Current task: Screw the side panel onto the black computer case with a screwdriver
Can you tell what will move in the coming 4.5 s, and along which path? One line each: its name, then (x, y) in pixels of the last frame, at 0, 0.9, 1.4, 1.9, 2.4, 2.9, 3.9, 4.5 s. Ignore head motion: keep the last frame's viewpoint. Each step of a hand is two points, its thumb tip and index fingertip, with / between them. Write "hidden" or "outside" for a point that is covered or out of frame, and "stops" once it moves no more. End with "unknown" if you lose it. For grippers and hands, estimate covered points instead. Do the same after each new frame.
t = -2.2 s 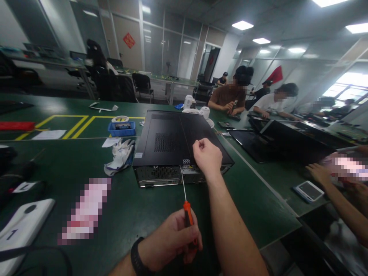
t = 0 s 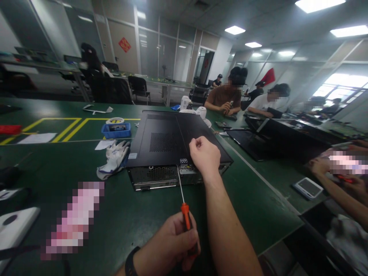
left hand: (197, 233)/(194, 233) (196, 234)/(202, 234) (199, 229)/(198, 231) (200, 232)/(195, 236) (198, 232)/(198, 235) (198, 233)/(201, 235) stops

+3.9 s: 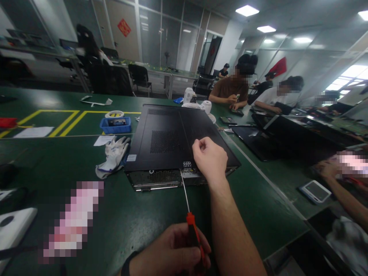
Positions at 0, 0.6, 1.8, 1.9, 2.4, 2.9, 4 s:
left hand: (201, 254)/(207, 250) (202, 256)/(206, 251) (203, 256)/(201, 252) (204, 255)/(202, 254) (205, 253)/(204, 252) (206, 269)/(202, 254) (199, 261)/(202, 257)

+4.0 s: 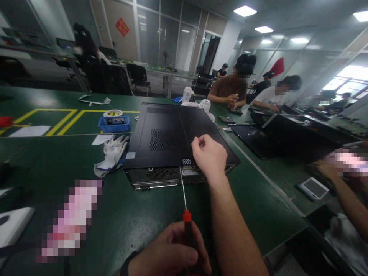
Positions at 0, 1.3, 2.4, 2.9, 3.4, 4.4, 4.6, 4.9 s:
left hand: (199, 256)/(202, 253) (209, 252)/(200, 249) (204, 260)/(208, 250) (206, 250)/(201, 248) (203, 245)/(206, 247) (205, 253)/(203, 249) (206, 258)/(208, 250) (208, 250)/(203, 251)

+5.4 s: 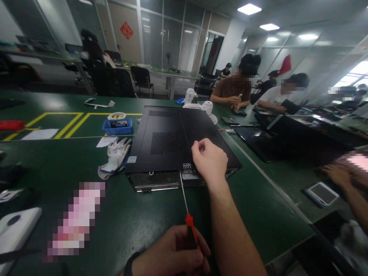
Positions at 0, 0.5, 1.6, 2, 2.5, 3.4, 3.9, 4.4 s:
left hand: (204, 260)/(207, 253) (202, 256)/(207, 253) (201, 255)/(203, 250) (202, 265)/(196, 249) (203, 264)/(201, 254) (203, 260)/(197, 254) (203, 261)/(204, 252) (200, 262)/(206, 252)

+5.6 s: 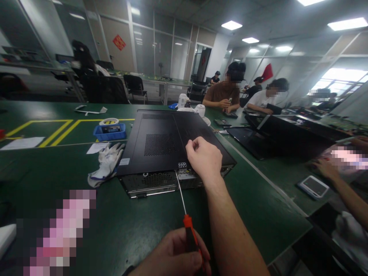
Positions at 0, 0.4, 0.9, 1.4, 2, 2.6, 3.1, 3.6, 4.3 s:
left hand: (200, 259)/(204, 256) (200, 255)/(196, 255) (201, 262)/(196, 255) (202, 260)/(198, 255) (199, 255)/(199, 253) (200, 265)/(199, 259) (200, 263)/(206, 256) (201, 256)/(199, 253) (201, 256)/(196, 252)

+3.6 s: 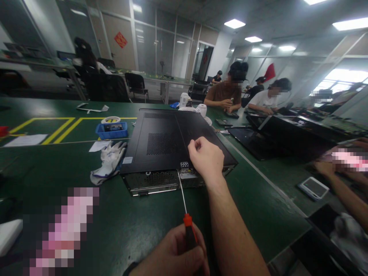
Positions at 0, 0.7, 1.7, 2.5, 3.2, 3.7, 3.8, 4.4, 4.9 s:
left hand: (204, 253)/(201, 250) (203, 254)/(198, 250) (207, 261)/(207, 255) (208, 262)/(197, 253) (207, 249)/(200, 252) (205, 259)/(197, 255) (204, 256)/(198, 253) (201, 256)/(196, 255) (198, 259)/(199, 254)

